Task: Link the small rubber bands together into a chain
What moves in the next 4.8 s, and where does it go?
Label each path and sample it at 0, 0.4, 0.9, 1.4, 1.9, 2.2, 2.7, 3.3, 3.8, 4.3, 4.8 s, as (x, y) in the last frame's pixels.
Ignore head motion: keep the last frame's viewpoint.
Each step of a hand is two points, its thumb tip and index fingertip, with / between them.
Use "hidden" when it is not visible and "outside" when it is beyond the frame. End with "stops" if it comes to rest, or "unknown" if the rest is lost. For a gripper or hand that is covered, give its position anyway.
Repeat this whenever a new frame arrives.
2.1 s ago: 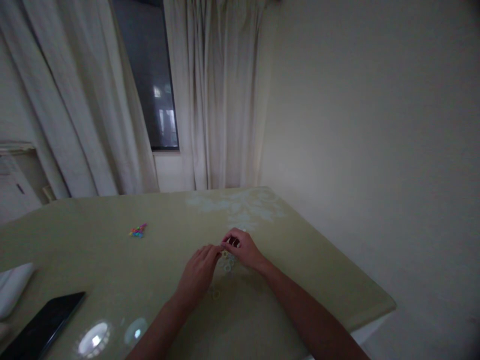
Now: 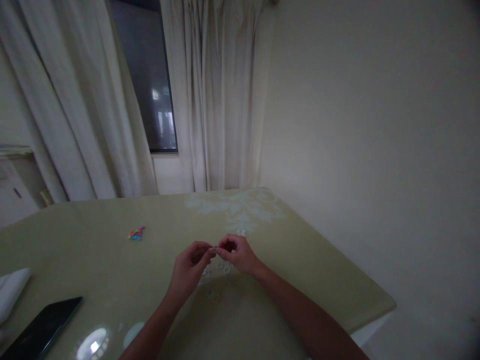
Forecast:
right hand: (214, 251)/(217, 251) (216, 249)/(220, 250) (222, 256)/(221, 249) (222, 257)/(222, 257) (223, 255)/(223, 254) (224, 255)/(223, 256) (217, 248)/(218, 253) (229, 258)/(229, 255) (235, 252)/(232, 248) (233, 263)/(231, 261) (223, 258)/(224, 257)

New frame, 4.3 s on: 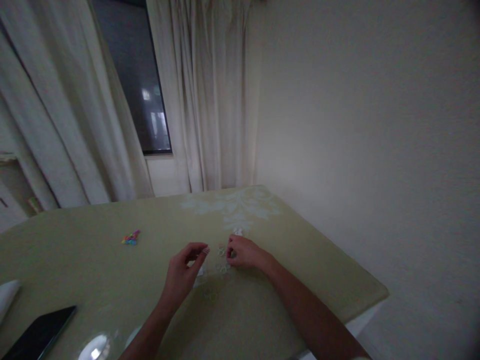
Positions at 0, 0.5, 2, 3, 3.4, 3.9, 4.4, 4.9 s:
left hand: (207, 250)/(207, 249) (208, 254)/(209, 252) (208, 253)/(209, 251) (207, 255)/(211, 250) (210, 256)/(213, 253) (190, 257)/(194, 261) (189, 266)/(194, 269) (189, 266)/(195, 269)
right hand: (231, 261)/(229, 260) (221, 257)/(222, 256) (234, 255)/(233, 257) (220, 255)/(223, 256) (212, 255)/(216, 258) (217, 242)/(219, 244) (220, 248)/(219, 249) (227, 264)/(224, 263)

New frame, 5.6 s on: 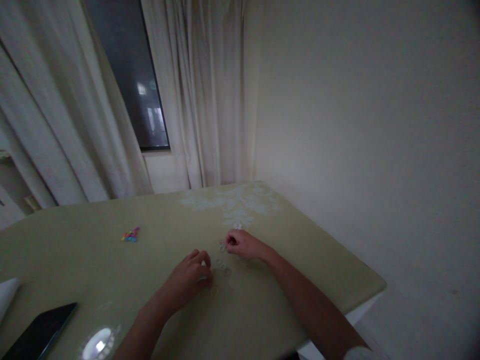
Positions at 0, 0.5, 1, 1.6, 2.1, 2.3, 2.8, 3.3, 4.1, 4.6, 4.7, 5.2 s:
bunch of light blue rubber bands: hidden (211, 247) (214, 250) (213, 247) (213, 253) (213, 254) (206, 251) (212, 254) (206, 254) (211, 257) (213, 258) (210, 254)
left hand: (208, 279)/(212, 286) (209, 253)/(213, 248) (211, 254)/(219, 249) (208, 251)/(212, 248) (211, 253)/(208, 256) (212, 253)/(215, 252) (206, 250)/(202, 253) (212, 253)/(217, 247) (206, 252)/(204, 251) (210, 254)/(206, 256) (212, 255)/(208, 258) (207, 253)/(211, 251)
right hand: (228, 249)/(227, 247) (218, 247)/(223, 246) (214, 249)/(215, 251) (215, 247)/(217, 250) (214, 248)/(217, 251) (213, 251)/(213, 254) (220, 260)/(219, 260) (215, 248)/(216, 250) (242, 255)/(239, 257) (230, 244)/(230, 246) (228, 246)/(227, 247) (212, 256)/(215, 254)

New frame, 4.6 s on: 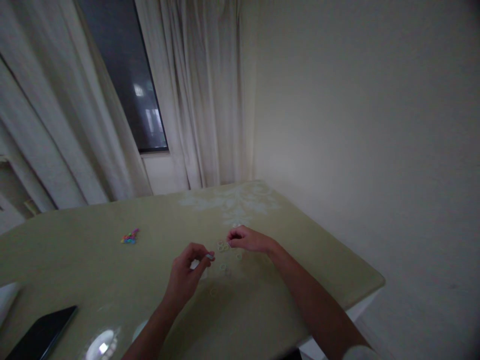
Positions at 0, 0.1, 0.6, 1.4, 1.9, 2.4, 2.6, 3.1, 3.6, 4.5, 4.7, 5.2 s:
bunch of light blue rubber bands: (210, 257) (212, 258) (209, 255) (152, 237) (155, 237) (171, 240) (176, 242) (195, 249) (213, 262) (203, 252) (204, 252) (208, 255)
left hand: (209, 254)/(205, 257) (211, 255)/(207, 258) (206, 253)/(210, 251) (155, 234)/(153, 232) (159, 233)/(156, 232) (175, 238)/(171, 235) (180, 240)/(179, 235) (199, 247)/(196, 246) (214, 260)/(213, 263) (205, 250)/(202, 250) (204, 250)/(206, 248) (209, 254)/(209, 251)
right hand: (229, 244)/(229, 246) (227, 246)/(227, 247) (210, 257)/(214, 255) outside outside outside (194, 281)/(200, 273) (239, 259)/(240, 259) (213, 258)/(216, 257) (223, 251)/(222, 251) (221, 247)/(221, 247) (212, 250)/(214, 251)

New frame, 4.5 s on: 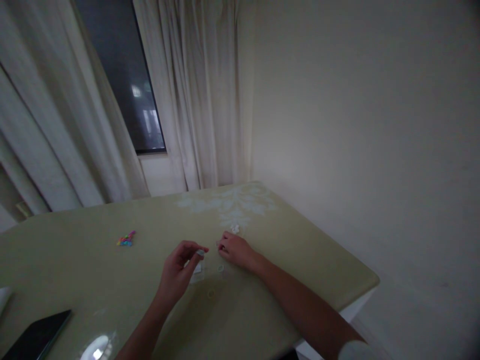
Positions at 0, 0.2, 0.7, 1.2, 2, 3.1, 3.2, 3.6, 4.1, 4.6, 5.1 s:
left hand: (202, 251)/(199, 252) (202, 252)/(204, 249) (206, 255)/(207, 252) (202, 252)/(203, 248) (205, 253)/(205, 251) (203, 253)/(203, 250) (204, 253)/(202, 252) (202, 252)/(200, 252) (207, 257)/(210, 249) (203, 252)/(204, 250) (202, 253)/(204, 250)
right hand: (220, 253)/(219, 253) (219, 248)/(219, 248) (209, 251)/(211, 252) (221, 242)/(222, 242) (209, 247)/(210, 251) (221, 269)/(219, 271) (220, 268)/(219, 270) (222, 272)/(221, 273) (211, 252)/(214, 255) (219, 241)/(218, 241) (219, 248)/(221, 247)

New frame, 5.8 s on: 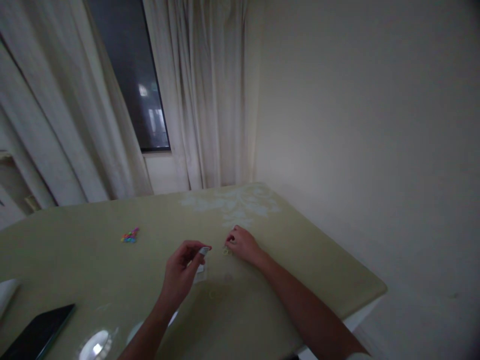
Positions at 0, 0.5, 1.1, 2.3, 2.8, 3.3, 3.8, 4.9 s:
bunch of light blue rubber bands: (203, 251) (205, 254) (208, 255) (204, 252) (205, 253) (205, 253) (210, 252) (189, 268)
left hand: (204, 251)/(203, 248) (205, 254)/(206, 251) (209, 254)/(211, 250) (202, 254)/(204, 252) (206, 256)/(210, 253) (205, 254)/(208, 251) (208, 255)/(214, 248) (185, 266)/(191, 271)
right hand: (227, 243)/(228, 243) (221, 247)/(222, 248) (210, 253)/(213, 255) (201, 259)/(205, 254) (208, 256)/(210, 257) (205, 257)/(208, 256) (212, 254)/(213, 254) (238, 240)/(237, 241)

